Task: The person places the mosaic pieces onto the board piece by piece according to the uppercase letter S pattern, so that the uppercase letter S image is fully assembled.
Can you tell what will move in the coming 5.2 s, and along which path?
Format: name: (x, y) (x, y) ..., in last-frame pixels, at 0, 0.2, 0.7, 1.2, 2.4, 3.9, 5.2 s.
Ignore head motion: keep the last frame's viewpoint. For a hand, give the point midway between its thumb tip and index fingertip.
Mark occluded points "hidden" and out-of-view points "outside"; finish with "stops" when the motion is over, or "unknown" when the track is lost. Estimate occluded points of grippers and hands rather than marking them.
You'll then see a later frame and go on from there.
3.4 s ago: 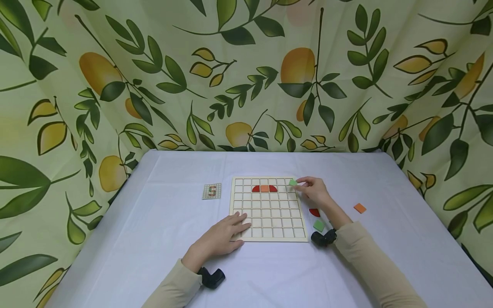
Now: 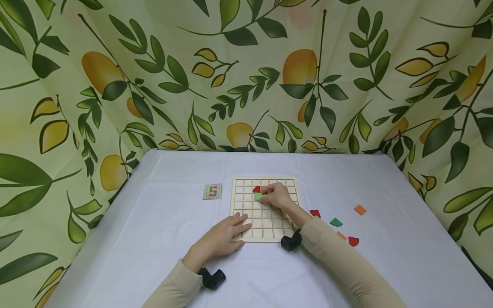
right hand: (262, 198) (262, 198) (261, 197) (261, 198) (279, 203) (325, 214) (342, 225)

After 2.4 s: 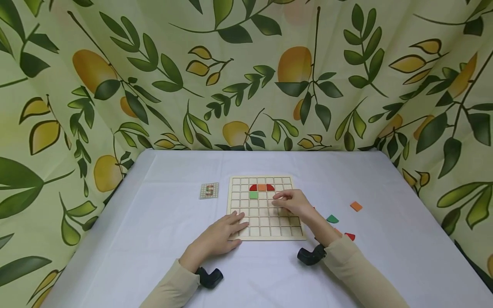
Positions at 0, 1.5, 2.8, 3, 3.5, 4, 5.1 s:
dark green quarter-circle tile: (332, 219) hidden (333, 220) (332, 220) (332, 218) (327, 213) (306, 208)
right hand: (276, 202) (321, 211) (338, 222) (338, 223) (339, 222) (333, 217) (311, 212)

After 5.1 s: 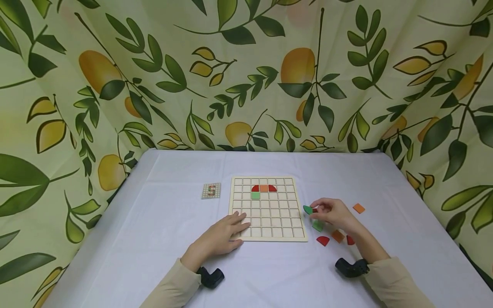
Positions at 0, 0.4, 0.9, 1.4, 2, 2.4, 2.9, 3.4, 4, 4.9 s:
dark green quarter-circle tile: (308, 210) (299, 209) (290, 208) (283, 208) (275, 207) (271, 204) (265, 204) (260, 203) (258, 203) (256, 203)
right hand: (313, 213) (304, 212) (295, 212) (288, 212) (279, 211) (275, 209) (269, 208) (264, 206) (261, 206) (260, 206)

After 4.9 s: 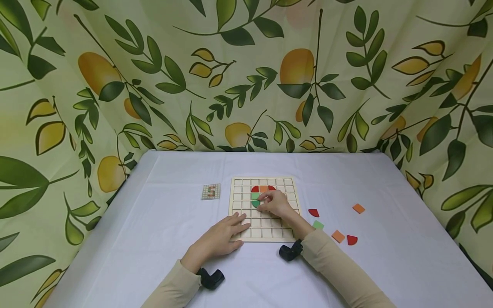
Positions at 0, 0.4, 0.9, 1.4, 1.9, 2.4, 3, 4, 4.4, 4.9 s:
right hand: (260, 206) (260, 206) (262, 207) (269, 210) (284, 214) (300, 213) (324, 211) (364, 211) (369, 213) (368, 214)

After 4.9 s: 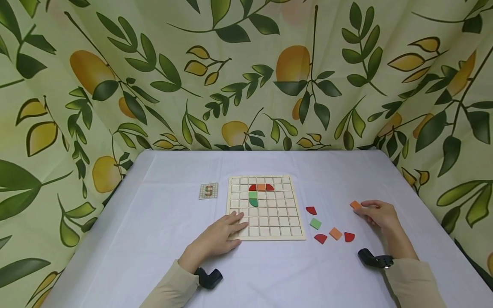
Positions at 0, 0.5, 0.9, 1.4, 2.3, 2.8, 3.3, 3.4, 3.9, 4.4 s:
orange square tile: (355, 205) (356, 206) (354, 205) (350, 203) (329, 203) (315, 206) (302, 210) (300, 211) (290, 211) (283, 208)
right hand: (365, 211) (364, 212) (365, 210) (360, 207) (337, 206) (323, 209) (308, 213) (305, 214) (295, 214) (288, 212)

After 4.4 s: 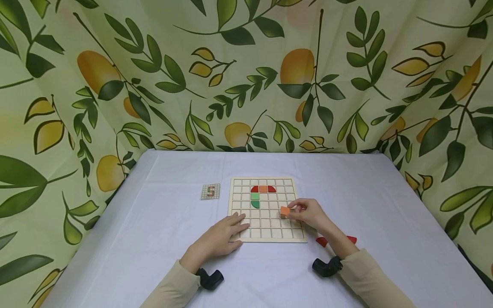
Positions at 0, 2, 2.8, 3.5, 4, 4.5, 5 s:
orange square tile: (285, 210) (266, 206) stops
right hand: (290, 214) (271, 208) (269, 207) (269, 206) (274, 206) (284, 208) (292, 212)

